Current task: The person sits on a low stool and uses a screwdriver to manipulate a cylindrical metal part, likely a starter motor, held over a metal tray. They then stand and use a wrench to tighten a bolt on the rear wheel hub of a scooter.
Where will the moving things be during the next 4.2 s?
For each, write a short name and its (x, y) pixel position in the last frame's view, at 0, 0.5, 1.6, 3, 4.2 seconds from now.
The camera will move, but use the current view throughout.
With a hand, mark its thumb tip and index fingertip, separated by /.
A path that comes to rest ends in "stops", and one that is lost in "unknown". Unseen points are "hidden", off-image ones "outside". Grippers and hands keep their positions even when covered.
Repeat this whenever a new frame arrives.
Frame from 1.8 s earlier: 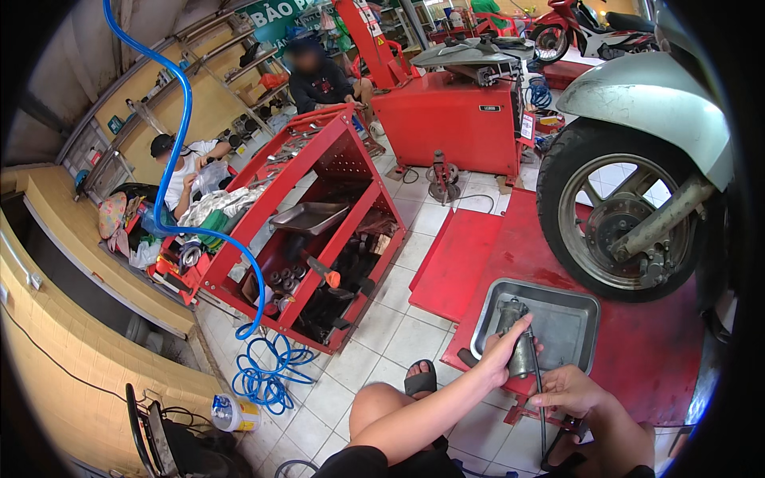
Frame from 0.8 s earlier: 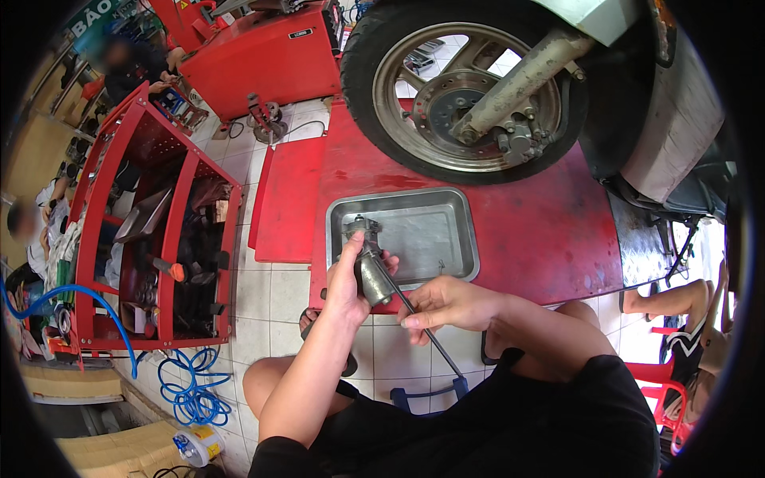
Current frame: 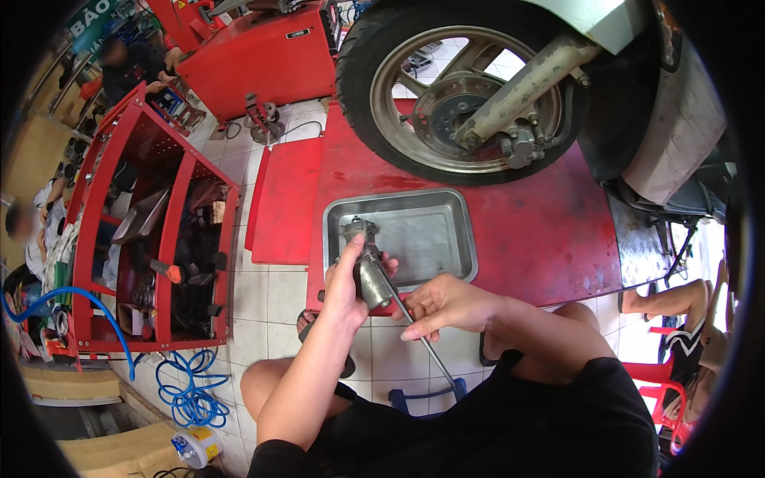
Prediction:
cylindrical metal starter motor: (372, 280) (372, 280) (376, 283) (355, 268) (357, 272)
long black screwdriver: (417, 327) (416, 329) (419, 331) (477, 248) (447, 243)
left hand: (355, 235)/(374, 247) (359, 234)/(375, 247) (361, 234)/(377, 249) (327, 223)/(356, 237) (325, 225)/(362, 239)
right hand: (409, 331)/(398, 323) (409, 336)/(401, 329) (410, 331)/(400, 324) (476, 258)/(475, 256) (459, 257)/(459, 247)

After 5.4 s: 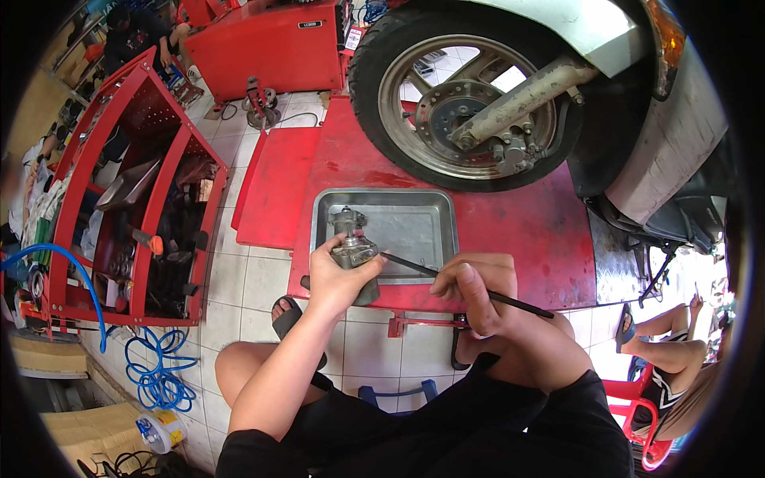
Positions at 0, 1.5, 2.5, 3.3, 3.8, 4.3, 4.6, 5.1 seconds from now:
cylindrical metal starter motor: (359, 265) (371, 265) (376, 277) (365, 279) stops
long black screwdriver: (466, 284) (456, 291) (438, 243) (422, 234) (454, 240) (457, 248) (453, 249) (450, 244)
left hand: (382, 255)/(365, 239) (390, 272)/(363, 246) (400, 266)/(382, 258) (385, 262)/(377, 254) (392, 263)/(378, 257) stops
right hand: (461, 266)/(442, 284) (433, 289)/(426, 275) (421, 258)/(417, 239) (411, 253)/(410, 225) (425, 256)/(425, 231) (422, 257)/(430, 217) (424, 259)/(428, 220) (419, 258)/(423, 238)

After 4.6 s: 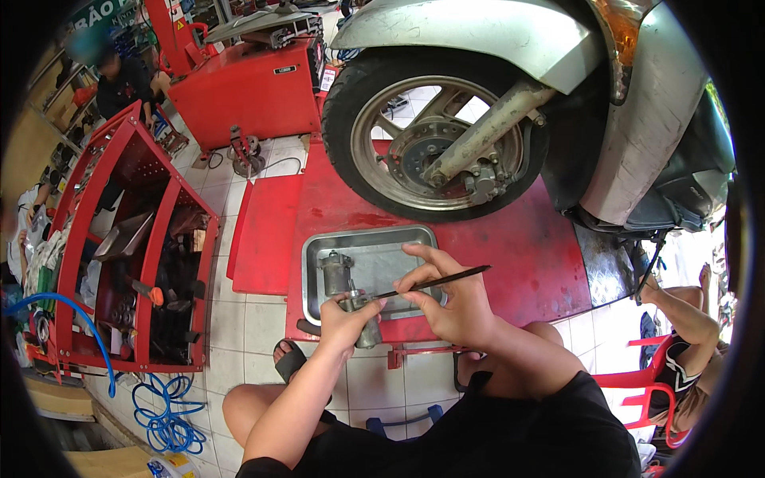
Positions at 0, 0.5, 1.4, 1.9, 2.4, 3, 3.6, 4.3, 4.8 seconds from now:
cylindrical metal starter motor: (363, 319) (359, 318) (357, 321) (365, 313) (372, 309) (379, 306) (391, 305) (387, 325) (389, 337)
long black screwdriver: (432, 283) (428, 279) (437, 294) (451, 273) (436, 270) (440, 273) (443, 260) (386, 250) (388, 259)
left hand: (381, 301)/(366, 296) (381, 300)/(368, 296) (384, 298)/(374, 297) (382, 297)/(370, 295) (373, 293)/(363, 291) (377, 292)/(367, 289) (379, 290)/(368, 286) (347, 279)/(344, 280) (359, 277)/(355, 274)
right hand: (406, 296)/(405, 260) (401, 296)/(402, 278) (412, 300)/(414, 292) (420, 278)/(422, 271) (432, 282)/(438, 284) (441, 285)/(442, 286) (439, 270)/(445, 269) (394, 269)/(406, 269) (398, 258)/(405, 256)

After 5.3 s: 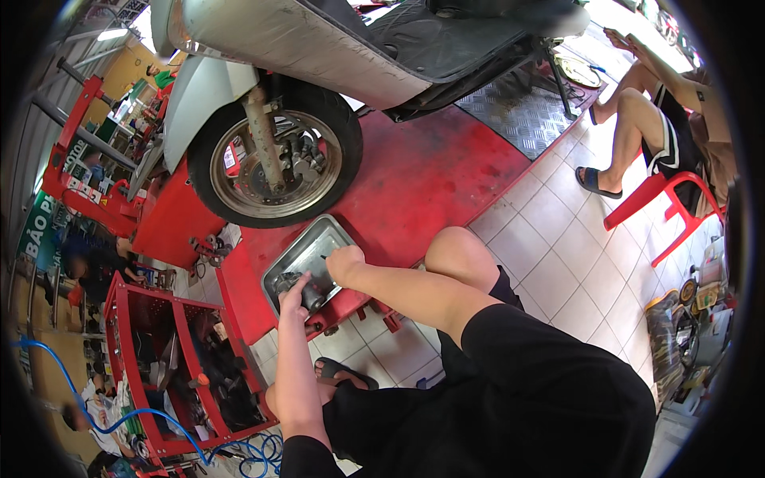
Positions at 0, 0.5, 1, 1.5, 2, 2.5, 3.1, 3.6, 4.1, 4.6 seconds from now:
cylindrical metal starter motor: (307, 295) (319, 274) (323, 272) (355, 248) hidden hidden hidden hidden hidden hidden
long black screwdriver: (326, 258) (350, 265) (438, 252) hidden hidden hidden hidden hidden hidden hidden
chrome T-handle socket wrench: hidden hidden hidden hidden (644, 37) (629, 34) (615, 32) (610, 61) (629, 53) (610, 46)
left hand: (307, 272)/(303, 276) (330, 262)/(303, 260) (328, 276)/(317, 268) (440, 337)/(435, 336) (407, 236)/(395, 242) (370, 209)/(364, 219) (518, 66)/(510, 76) (604, 60)/(601, 78) (590, 40)/(595, 49) (586, 38)/(586, 43)
right hand: (339, 273)/(339, 268) (377, 261)/(385, 252) (434, 260)/(436, 253) (472, 257)/(475, 260) (648, 83)/(657, 74) (633, 44)/(636, 34) (625, 50)/(625, 51) (642, 91)/(642, 99) (652, 69)/(642, 69) (637, 74)/(636, 70)

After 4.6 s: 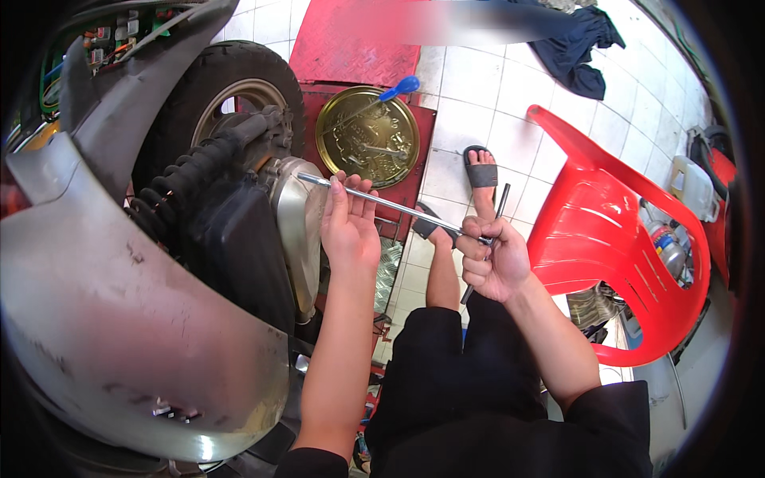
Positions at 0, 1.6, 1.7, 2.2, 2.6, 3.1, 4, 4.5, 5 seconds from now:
chrome T-handle socket wrench: (392, 206) (369, 208) (367, 208) (363, 216) (366, 208) (367, 213) (469, 265) (472, 269) (426, 212)
left hand: (332, 184)/(339, 174) (306, 194)/(320, 182) (305, 194)/(320, 182) (307, 195)/(323, 186) (300, 191)/(319, 180) (300, 195)/(317, 183) (463, 257)/(473, 252) (475, 262)/(481, 255) (355, 185)/(370, 181)
right hand: (485, 222)/(478, 234) (443, 241)/(466, 261) (445, 240)/(467, 263) (438, 274)/(451, 267) (446, 263)/(461, 254) (439, 259)/(470, 253) (490, 255)/(493, 242) (473, 240)/(475, 222) (496, 266)/(516, 278)

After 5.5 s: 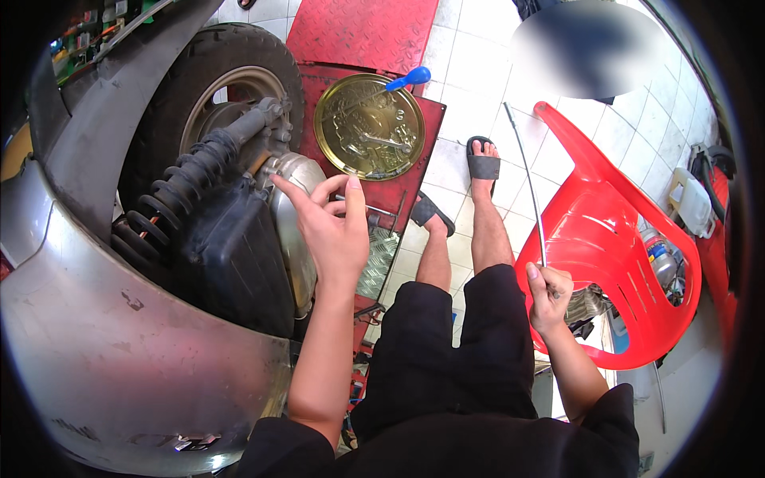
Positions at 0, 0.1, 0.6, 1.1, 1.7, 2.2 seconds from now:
chrome T-handle socket wrench: (531, 191) (524, 193) (520, 192) (479, 222) (468, 255) (429, 167)
left hand: (353, 176)/(281, 178) (355, 177)/(280, 178) (352, 189)/(279, 178) (423, 269)/(403, 244) (375, 331)/(372, 311) (385, 377)/(388, 373)
right hand: (528, 266)/(541, 292) (527, 267)/(541, 293) (522, 268)/(536, 293) (484, 290)/(494, 302) (465, 276)/(480, 275) (474, 176)/(461, 171)

